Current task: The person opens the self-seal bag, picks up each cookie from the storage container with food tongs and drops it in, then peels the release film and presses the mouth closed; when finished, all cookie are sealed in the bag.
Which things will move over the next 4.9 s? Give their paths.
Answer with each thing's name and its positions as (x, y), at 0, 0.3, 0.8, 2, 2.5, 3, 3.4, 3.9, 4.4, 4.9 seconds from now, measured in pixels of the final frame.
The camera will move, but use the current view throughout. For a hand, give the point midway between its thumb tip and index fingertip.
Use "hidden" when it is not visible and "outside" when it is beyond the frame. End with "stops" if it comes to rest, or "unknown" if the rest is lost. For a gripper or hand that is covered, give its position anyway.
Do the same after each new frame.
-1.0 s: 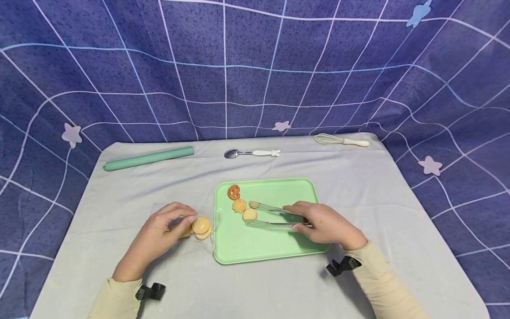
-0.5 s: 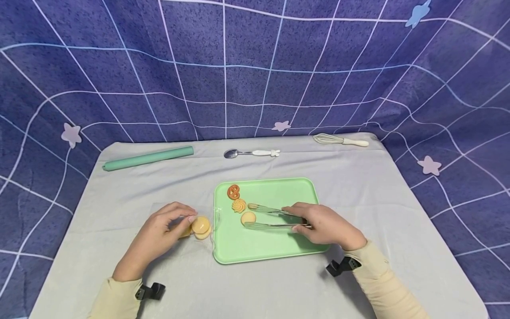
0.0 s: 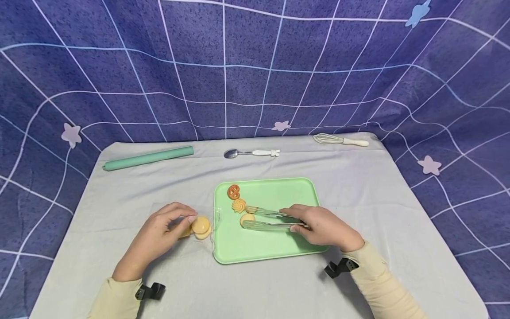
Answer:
grey food tongs: (277, 220) (275, 220) (244, 224) (215, 223) (224, 221) (266, 207) (266, 205) (279, 199) (276, 199) (271, 201)
swirl butter cookie: (239, 206) (239, 206) (239, 206) (239, 206) (239, 206) (239, 206) (239, 205) (244, 197) stops
round golden cookie: (247, 221) (244, 222) (213, 229) (199, 226) stops
round golden cookie: (201, 226) (201, 226) (199, 226) hidden (183, 236) stops
right hand: (279, 220) (277, 220) (249, 223) (215, 221) (229, 220) (268, 207) (268, 205) (281, 200) (278, 201) (272, 202)

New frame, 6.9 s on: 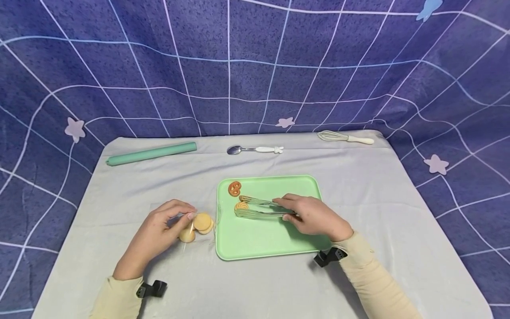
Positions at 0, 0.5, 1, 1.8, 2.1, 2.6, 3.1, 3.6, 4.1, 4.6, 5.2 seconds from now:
grey food tongs: (269, 209) (271, 210) (258, 214) (231, 217) (229, 220) (222, 218) (255, 202) (262, 195) (266, 197) (271, 197) (272, 200)
brown pretzel cookie: (234, 188) (234, 188) (234, 188) (234, 188) (234, 188) (234, 188) (234, 188) (234, 188) (236, 192) (241, 194) (240, 199)
swirl butter cookie: (241, 207) (242, 208) (226, 214) (200, 220) (197, 222) (192, 237) stops
right hand: (273, 209) (274, 211) (262, 216) (236, 216) (237, 217) (229, 217) (256, 203) (263, 195) (267, 198) (272, 197) (274, 200)

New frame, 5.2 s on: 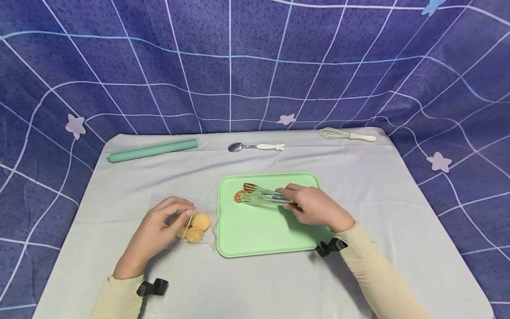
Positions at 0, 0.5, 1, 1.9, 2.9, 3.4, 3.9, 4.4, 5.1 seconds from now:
grey food tongs: (273, 198) (274, 198) (273, 203) (229, 216) (284, 194) (366, 209) (360, 216) stops
brown pretzel cookie: (241, 197) (243, 199) (242, 203) (202, 219) stops
left hand: (187, 212) (189, 211) (186, 212) (181, 209) (184, 209) (187, 209) (187, 210) (184, 211) (192, 197)
right hand: (275, 198) (276, 199) (275, 205) (237, 216) (285, 197) (362, 201) (336, 203) (217, 234) (199, 239)

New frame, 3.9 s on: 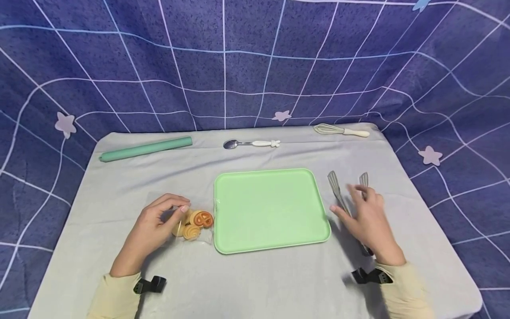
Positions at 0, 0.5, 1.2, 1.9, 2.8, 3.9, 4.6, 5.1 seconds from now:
clear self-seal bag: (186, 220) (186, 220) (186, 219) (190, 216) (196, 211) (200, 211) (198, 211) (203, 211)
brown pretzel cookie: (203, 219) (203, 219) (202, 216) (201, 212) (202, 205) (211, 216) stops
swirl butter cookie: (191, 231) (191, 232) (191, 230) (192, 221) (197, 220) (194, 227) (194, 225) (197, 225)
thin clear release film strip: hidden hidden hidden hidden hidden hidden (230, 205) (284, 260)
left hand: (183, 208) (180, 209) (188, 195) (204, 190) (197, 182) (209, 190) (199, 188) (202, 186)
right hand: (331, 198) (213, 232) (195, 236) (195, 232) (203, 234) (210, 190) (241, 194) (305, 251)

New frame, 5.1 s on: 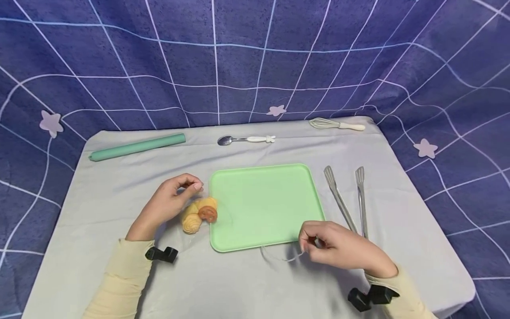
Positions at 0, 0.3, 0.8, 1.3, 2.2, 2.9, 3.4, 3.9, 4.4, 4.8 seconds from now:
clear self-seal bag: (197, 210) (197, 211) (199, 208) (194, 206) (199, 200) (238, 166) (242, 161) (246, 161) (247, 162) (248, 168)
brown pretzel cookie: (208, 214) (208, 213) (210, 212) (209, 211) (195, 202) (226, 178) hidden hidden hidden hidden
swirl butter cookie: (191, 224) (191, 225) hidden hidden hidden (249, 176) (251, 169) (253, 168) (254, 173) (258, 181)
left hand: (195, 185) (199, 186) (210, 228) (209, 231) (185, 214) (191, 149) (209, 151) (205, 149) (208, 152) (214, 154)
right hand: (301, 249) (307, 255) (239, 183) (200, 180) (198, 180) (270, 138) (275, 143) (280, 144) (275, 141) (272, 143)

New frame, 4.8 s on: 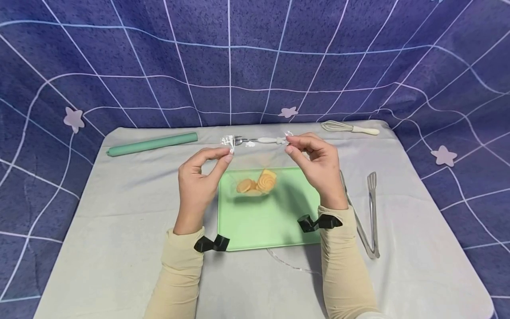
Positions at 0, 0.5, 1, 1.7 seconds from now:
clear self-seal bag: (258, 168) (257, 163) (255, 167) (225, 195)
swirl butter cookie: (267, 182) (262, 171) (260, 175) (233, 199)
left hand: (225, 154) (226, 153) (226, 155) (187, 189)
right hand: (283, 144) (282, 146) (285, 148) (254, 176)

